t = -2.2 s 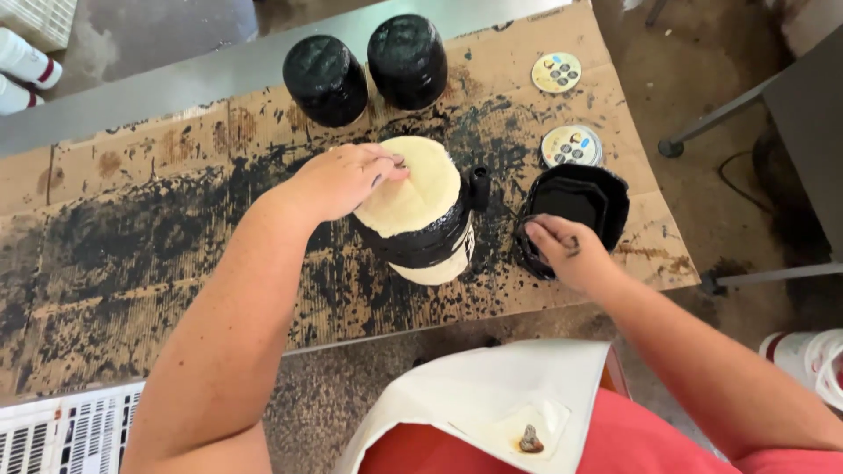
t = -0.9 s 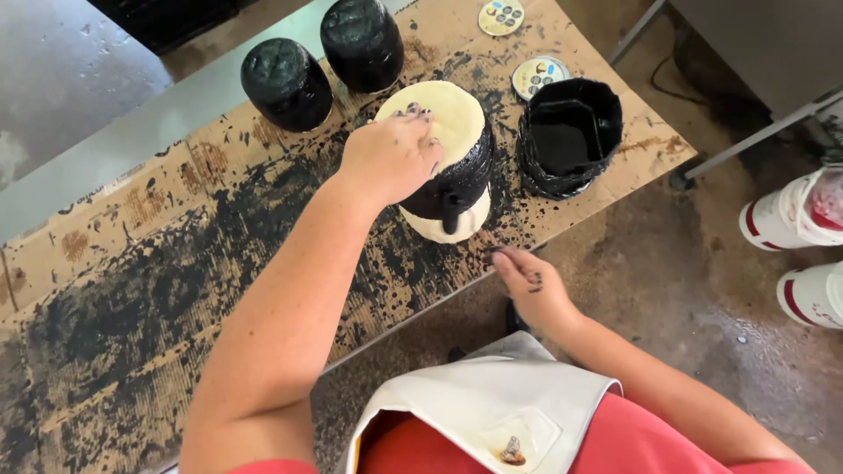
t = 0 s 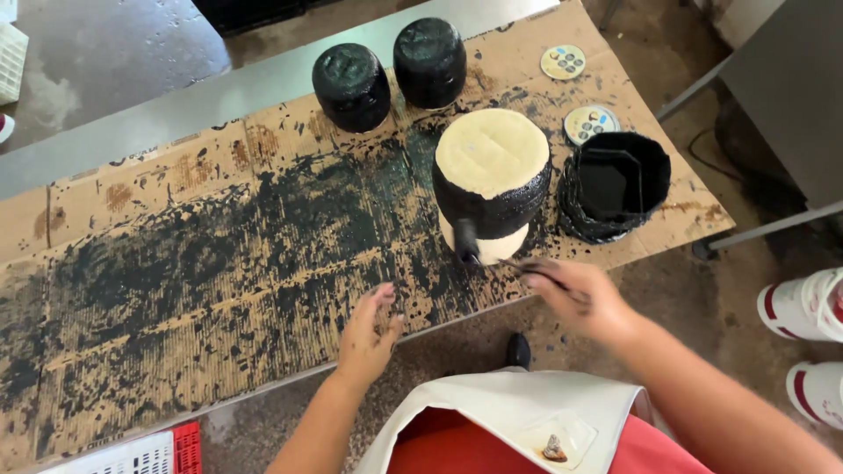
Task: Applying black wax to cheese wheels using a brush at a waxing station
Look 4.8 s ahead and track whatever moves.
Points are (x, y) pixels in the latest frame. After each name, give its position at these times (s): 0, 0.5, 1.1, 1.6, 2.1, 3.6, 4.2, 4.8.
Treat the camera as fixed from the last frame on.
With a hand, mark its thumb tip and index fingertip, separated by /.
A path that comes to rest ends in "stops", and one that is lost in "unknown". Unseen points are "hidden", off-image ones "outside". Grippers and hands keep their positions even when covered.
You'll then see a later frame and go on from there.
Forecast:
small black paint roller: (472, 248) (547, 154) (554, 130) (439, 142) (436, 138) (536, 187) (510, 111) (493, 195)
left hand: (400, 317)/(392, 286) (402, 303)/(392, 271) (507, 200)/(486, 169) (492, 206)/(475, 174) (386, 237)/(389, 215) (365, 248)/(370, 229) (409, 215)/(404, 189) (455, 145)/(459, 128)
right hand: (531, 284)/(525, 277) (623, 171)/(614, 162) (613, 120)/(609, 129) (481, 102)/(516, 96) (478, 115)/(515, 120) (592, 204)/(623, 214) (563, 132)/(571, 151) (561, 186)/(583, 180)

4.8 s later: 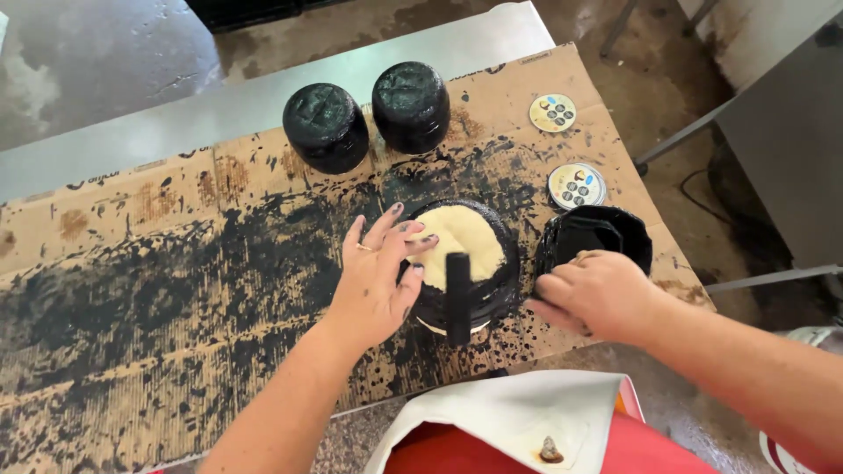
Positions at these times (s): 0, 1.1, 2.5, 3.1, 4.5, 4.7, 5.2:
small black paint roller: (464, 300) (394, 246) (438, 207) (450, 246) (411, 260) (484, 274) (490, 248)
left hand: (418, 268)/(425, 243) (331, 377)/(333, 343) (317, 369)/(325, 337) (300, 363)/(312, 332) (292, 341)/(309, 313) (286, 343)/(304, 314) (285, 344)/(304, 316)
right hand: (537, 301)/(562, 296) (446, 232)/(497, 222) (499, 236)/(505, 232) (501, 266)/(514, 273) (477, 277)/(471, 284) (553, 301)/(546, 306) (541, 281)/(543, 279)

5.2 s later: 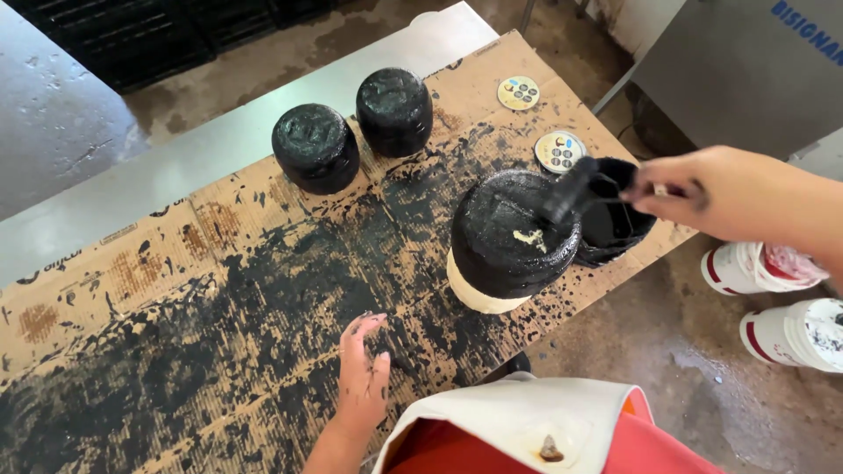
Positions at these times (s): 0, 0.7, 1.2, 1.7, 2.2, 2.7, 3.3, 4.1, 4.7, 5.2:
small black paint roller: (570, 194) (531, 205) (518, 201) (536, 255) (527, 241) (550, 252) (599, 174) (622, 240) stops
left hand: (382, 351)/(383, 322) (381, 358)/(381, 327) (382, 363)/(383, 332) (377, 371)/(378, 340) (380, 375)/(380, 345) (371, 379)/(370, 351) (425, 332)/(420, 306) (438, 331)/(419, 319) (423, 406)/(404, 400) (419, 433)/(389, 429)
right hand: (635, 205)/(629, 206) (598, 235)/(597, 230) (575, 220)/(582, 217) (607, 258)/(605, 255) (593, 238)/(593, 243) (627, 252)/(621, 254) (647, 202)/(632, 201) (649, 269)/(641, 267) (565, 148)/(571, 136) (561, 132)/(568, 131)

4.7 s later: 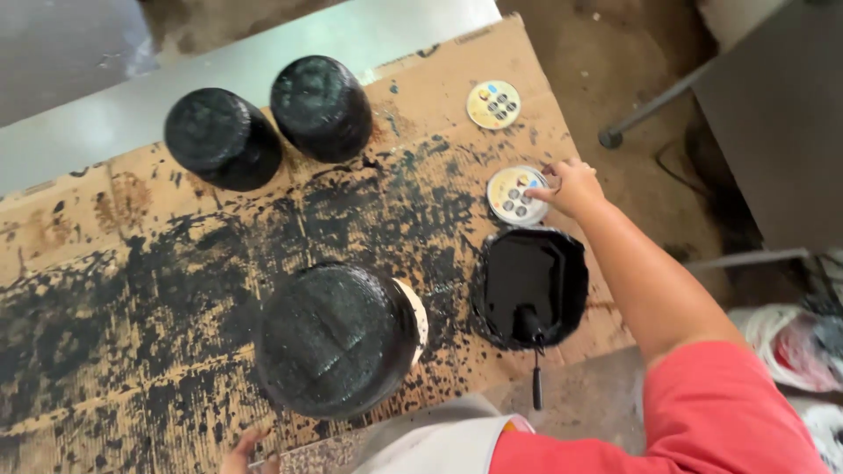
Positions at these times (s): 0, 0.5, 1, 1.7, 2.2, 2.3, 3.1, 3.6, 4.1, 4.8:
black-waxed cheese wheel: (335, 341) (335, 341) (335, 341) (335, 341) (335, 341) (335, 341) (335, 341) (335, 341) (346, 324) (324, 324)
round printed label: (518, 194) (519, 180) (524, 175) (523, 182) (373, 284) (328, 337) (435, 137) (526, 176) (513, 188) (513, 188)
left hand: (274, 448)/(265, 431) (283, 459)/(264, 441) (278, 448)/(263, 430) (274, 462)/(254, 443) (216, 459)/(204, 410) (196, 463)/(189, 404) (209, 465)/(206, 405) (228, 407)/(254, 372) (232, 344)/(301, 330) (222, 343)/(275, 331)
right hand: (525, 191)/(544, 175) (533, 166)/(546, 164) (554, 164)/(551, 160) (533, 175)/(538, 174) (396, 243)/(380, 242) (332, 294)/(333, 295) (472, 109)/(471, 105) (549, 173)/(568, 170) (411, 265)/(409, 283) (394, 269)/(386, 279)

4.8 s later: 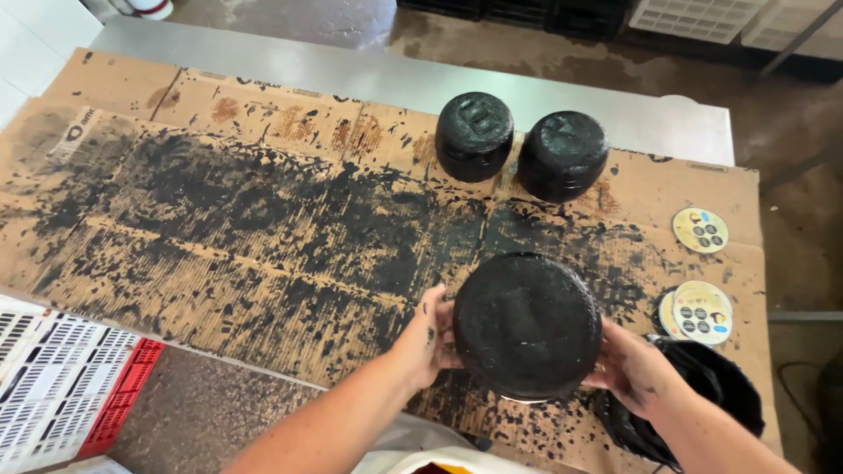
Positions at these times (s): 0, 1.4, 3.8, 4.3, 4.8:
black-waxed cheese wheel: (527, 325) (399, 123) (383, 137) stops
left hand: (440, 288)/(476, 305) (370, 87)/(382, 106) unknown
right hand: (599, 317)/(574, 321) (427, 136)/(422, 151) (423, 183)/(428, 183) (414, 196)/(418, 195) (294, 260)/(294, 258)

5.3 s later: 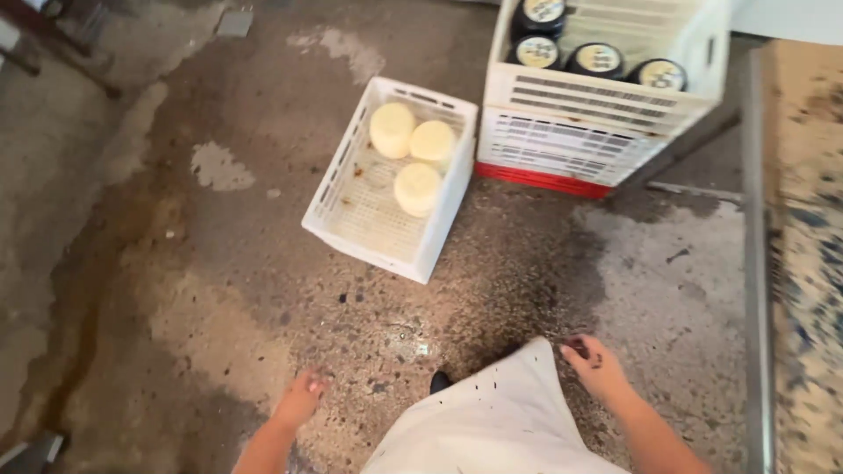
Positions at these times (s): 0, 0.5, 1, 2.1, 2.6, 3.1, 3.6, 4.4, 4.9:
pale unwaxed cheese wheel: (418, 188) (418, 188) (417, 186) (453, 224) outside outside outside outside outside
left hand: (326, 379)/(321, 370) (326, 239)/(315, 237) (386, 207)/(388, 205) (433, 206)/(443, 206) outside outside outside outside outside
right hand: (563, 345)/(565, 344) (432, 186)/(444, 181) (413, 160)/(436, 175) (540, 90)/(545, 127) outside outside outside outside outside

